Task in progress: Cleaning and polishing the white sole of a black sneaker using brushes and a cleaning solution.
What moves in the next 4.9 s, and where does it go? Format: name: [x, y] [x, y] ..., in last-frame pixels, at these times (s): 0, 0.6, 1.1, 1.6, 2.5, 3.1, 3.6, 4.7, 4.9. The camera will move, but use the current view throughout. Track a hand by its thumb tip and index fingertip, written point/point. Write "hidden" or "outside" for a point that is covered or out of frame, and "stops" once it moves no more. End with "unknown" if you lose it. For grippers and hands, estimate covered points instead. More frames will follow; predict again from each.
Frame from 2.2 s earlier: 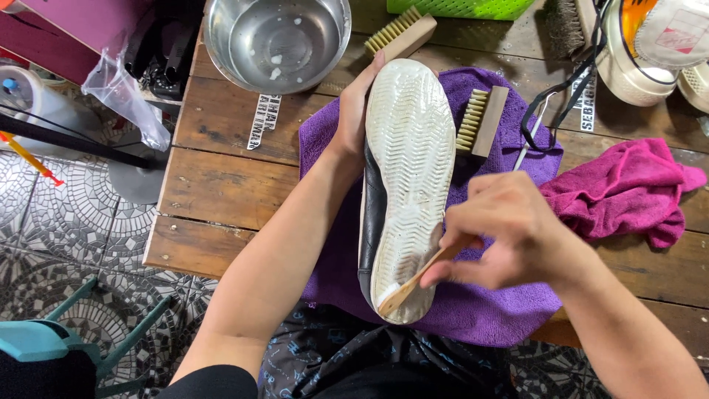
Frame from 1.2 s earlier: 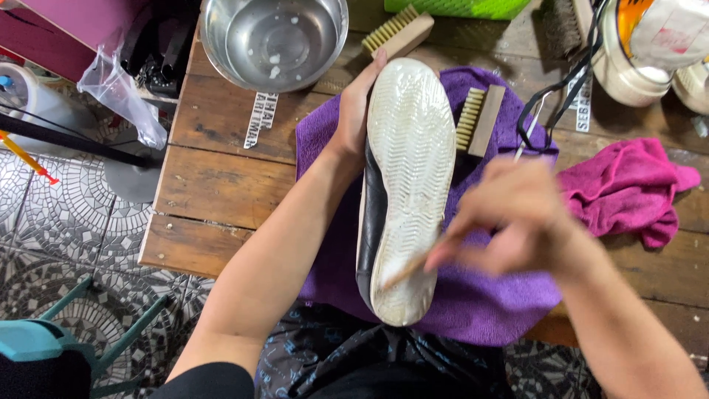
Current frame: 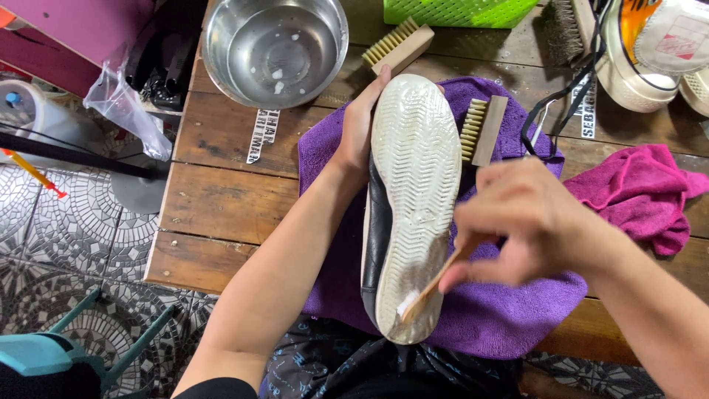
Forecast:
black sneaker with white sole: [410, 207] [408, 215] [416, 226] [416, 222] [411, 220] [403, 214] [400, 210] [409, 213] [406, 211]
wooden toothbrush: [444, 273] [449, 224] [466, 210] [477, 170] [476, 204] [464, 246] [468, 190] [471, 205] [446, 278]
left hand: [389, 67]/[432, 88] [392, 68]/[440, 90] [414, 81]/[424, 108] [409, 77]/[449, 105] [402, 75]/[448, 101] [386, 68]/[439, 94] [385, 70]/[438, 96] [393, 72]/[439, 95] [391, 70]/[437, 93]
right hand: [439, 273]/[472, 245] [446, 219]/[487, 197] [462, 209]/[492, 183] [473, 179]/[504, 169] [469, 211]/[502, 197] [460, 245]/[491, 223] [462, 207]/[497, 196] [468, 220]/[496, 204] [444, 276]/[480, 252]

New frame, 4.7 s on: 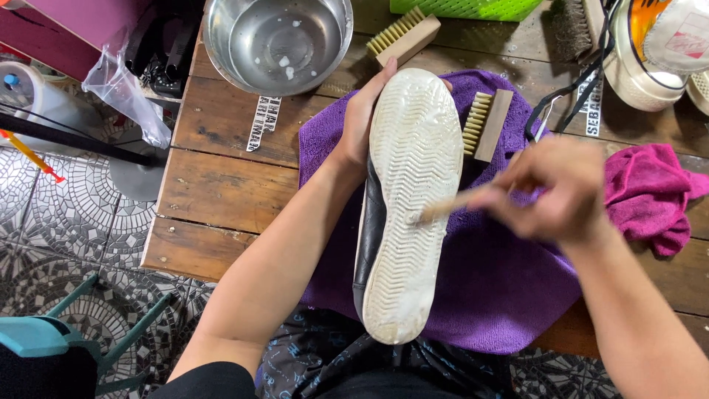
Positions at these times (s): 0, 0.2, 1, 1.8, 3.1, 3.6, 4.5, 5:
black sneaker with white sole: [408, 205] [405, 203] [409, 200] [413, 206] [414, 212] stops
wooden toothbrush: [471, 198] [443, 270] [419, 302] [440, 245] [444, 256] [486, 189] [475, 200] [476, 193]
left hand: [396, 60]/[442, 85] [394, 58]/[440, 84] [393, 59]/[423, 79] [401, 62]/[430, 85] [406, 60]/[452, 85] [420, 71]/[434, 96] [419, 70]/[440, 97] [407, 61]/[466, 97]
right hand: [467, 213]/[496, 197] [441, 268]/[478, 245] [413, 306]/[450, 274] [432, 250]/[464, 224] [435, 247]/[477, 231] [481, 202]/[505, 169] [474, 205]/[505, 185] [471, 203]/[502, 183]

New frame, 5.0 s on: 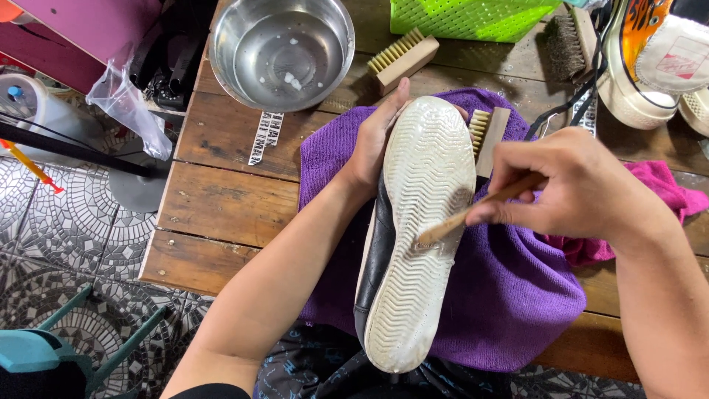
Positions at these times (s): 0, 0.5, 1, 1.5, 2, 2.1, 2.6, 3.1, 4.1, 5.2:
wooden toothbrush: [476, 209] [474, 191] [471, 192] [464, 190] [471, 189] [493, 191] [489, 197] [476, 221] [465, 244] [478, 211]
left hand: [408, 81]/[465, 116] [403, 80]/[460, 114] [398, 76]/[455, 113] [397, 76]/[454, 115] [400, 77]/[456, 118] [400, 76]/[457, 117] [400, 74]/[453, 114] [398, 75]/[451, 115] [400, 76]/[457, 117] [391, 72]/[451, 114]
right hand: [472, 220]/[503, 200] [467, 204]/[501, 191] [464, 201]/[508, 197] [461, 199]/[495, 201] [466, 194]/[506, 201] [486, 195]/[533, 202] [477, 202]/[525, 197] [465, 224]/[508, 209] [461, 248]/[496, 231] [470, 229]/[503, 214]

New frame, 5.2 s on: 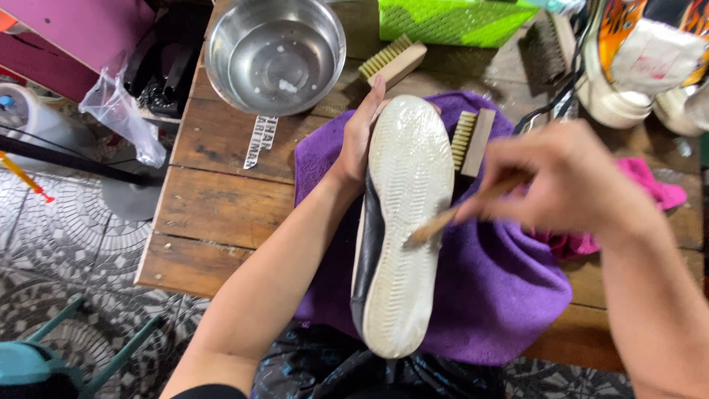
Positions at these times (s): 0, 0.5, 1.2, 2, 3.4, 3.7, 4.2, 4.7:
wooden toothbrush: [465, 207] [447, 255] [480, 172] [437, 65] [343, 54] [344, 55] [373, 54] [367, 50]
left hand: [381, 76]/[438, 116] [382, 77]/[439, 118] [386, 76]/[446, 116] [394, 90]/[421, 97] [399, 97]/[425, 100] [398, 96]/[420, 102] [398, 94]/[425, 88] [399, 93]/[426, 85]
right hand: [457, 225]/[489, 209] [443, 252]/[478, 233] [468, 190]/[499, 171] [453, 85]/[454, 74] [348, 58]/[353, 65] [348, 58]/[354, 68] [377, 51]/[375, 55] [376, 52]/[375, 56]

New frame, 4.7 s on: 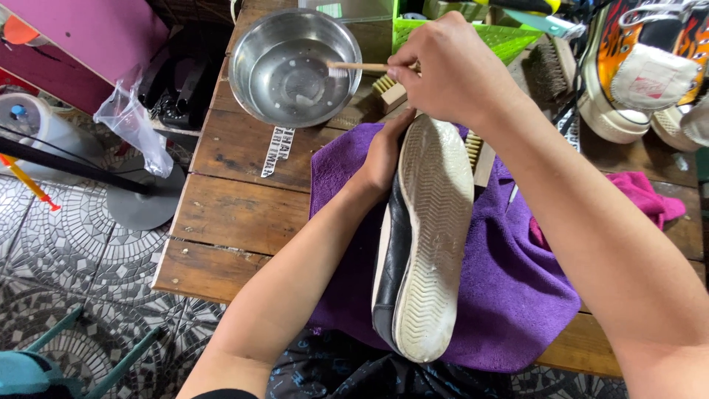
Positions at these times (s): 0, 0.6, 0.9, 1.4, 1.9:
wooden toothbrush: [385, 68] [436, 68] [508, 118] [500, 185] [493, 197]
left hand: [413, 107]/[438, 101] [415, 104]/[435, 126] [417, 105]/[433, 132] [413, 101]/[422, 139] [415, 102]/[429, 141]
right hand: [394, 70]/[393, 73] [453, 74]/[448, 99] [520, 127]/[515, 150] [506, 188]/[512, 189] [500, 198]/[509, 196]

